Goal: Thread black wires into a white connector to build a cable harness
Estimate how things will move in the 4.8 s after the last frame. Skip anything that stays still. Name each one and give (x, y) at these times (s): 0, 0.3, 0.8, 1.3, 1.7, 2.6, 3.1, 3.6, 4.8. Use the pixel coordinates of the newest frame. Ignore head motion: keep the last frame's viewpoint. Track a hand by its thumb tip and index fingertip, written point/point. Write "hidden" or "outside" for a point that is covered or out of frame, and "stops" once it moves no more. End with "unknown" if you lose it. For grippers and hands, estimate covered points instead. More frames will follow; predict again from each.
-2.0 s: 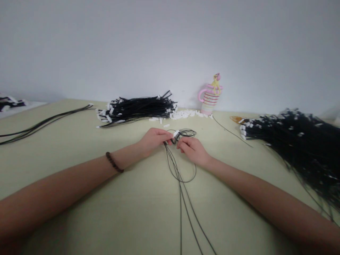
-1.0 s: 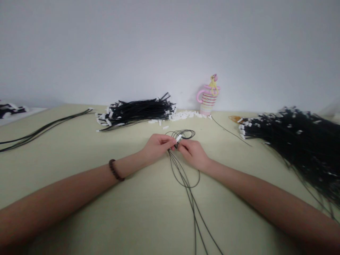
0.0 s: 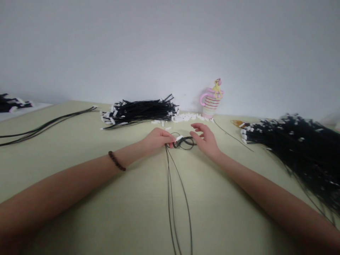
black wire harness with white connectors: (178, 141) (176, 139) (175, 139) (175, 138) (176, 139) (178, 141) (179, 142) (180, 144) (170, 118)
left hand: (177, 139)/(177, 144) (174, 137)/(175, 141) (174, 136)/(175, 140) (174, 137)/(174, 141) (174, 138)/(175, 141) (177, 140)/(176, 145) (178, 141)/(178, 146) (179, 144)/(179, 150) (167, 116)/(167, 120)
right hand: (192, 133)/(191, 128) (175, 158)/(172, 150) (210, 122)/(206, 117) (282, 65)/(273, 61) (185, 138)/(183, 141) (180, 147)/(181, 148) (181, 147)/(181, 148) (182, 148)/(182, 151) (200, 128)/(202, 132)

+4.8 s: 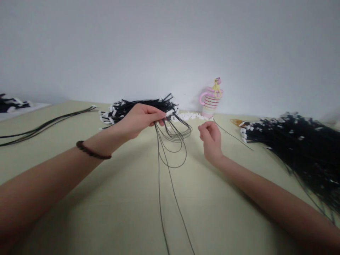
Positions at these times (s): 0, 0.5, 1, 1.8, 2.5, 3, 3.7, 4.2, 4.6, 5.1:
black wire harness with white connectors: (169, 118) (165, 112) (155, 109) (174, 137) (171, 134) (173, 135) (173, 135) (173, 135) (180, 143) (179, 140)
left hand: (166, 116)/(166, 120) (161, 111)/(162, 113) (154, 106)/(152, 112) (173, 136)/(173, 141) (171, 132)/(170, 136) (172, 133)/(171, 138) (171, 133)/(171, 138) (173, 133)/(173, 139) (180, 142)/(179, 149) (178, 139)/(178, 144)
right hand: (200, 127)/(202, 131) (177, 153)/(173, 154) (178, 149)/(175, 151) (175, 153)/(176, 153) (237, 90)/(226, 89) (183, 149)/(183, 152) (184, 150)/(183, 154) (184, 148)/(182, 151) (182, 149)/(180, 153) (181, 147)/(179, 150)

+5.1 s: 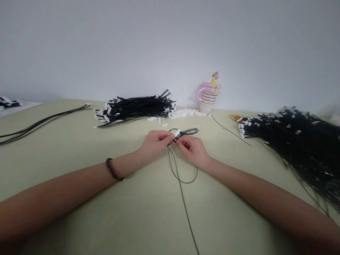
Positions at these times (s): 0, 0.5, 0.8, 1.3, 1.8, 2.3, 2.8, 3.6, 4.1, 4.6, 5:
black wire harness with white connectors: (177, 137) (167, 129) (177, 145) (173, 134) (172, 135) (175, 134) (175, 133) (175, 133) (178, 134) (180, 139) (181, 139)
left hand: (175, 136)/(175, 142) (163, 128)/(163, 133) (173, 145)/(171, 150) (170, 134)/(168, 140) (170, 135)/(168, 141) (174, 132)/(172, 138) (173, 131)/(171, 137) (174, 131)/(173, 137) (175, 133)/(175, 138) (176, 140)/(176, 145) (177, 140)/(177, 145)
right hand: (179, 144)/(176, 147) (184, 136)/(180, 134) (193, 132)/(186, 124) outside outside (179, 144)/(180, 148) (180, 144)/(179, 147) (180, 143)/(178, 147) (180, 142)/(181, 148) (181, 146)/(181, 151) (180, 146)/(179, 150)

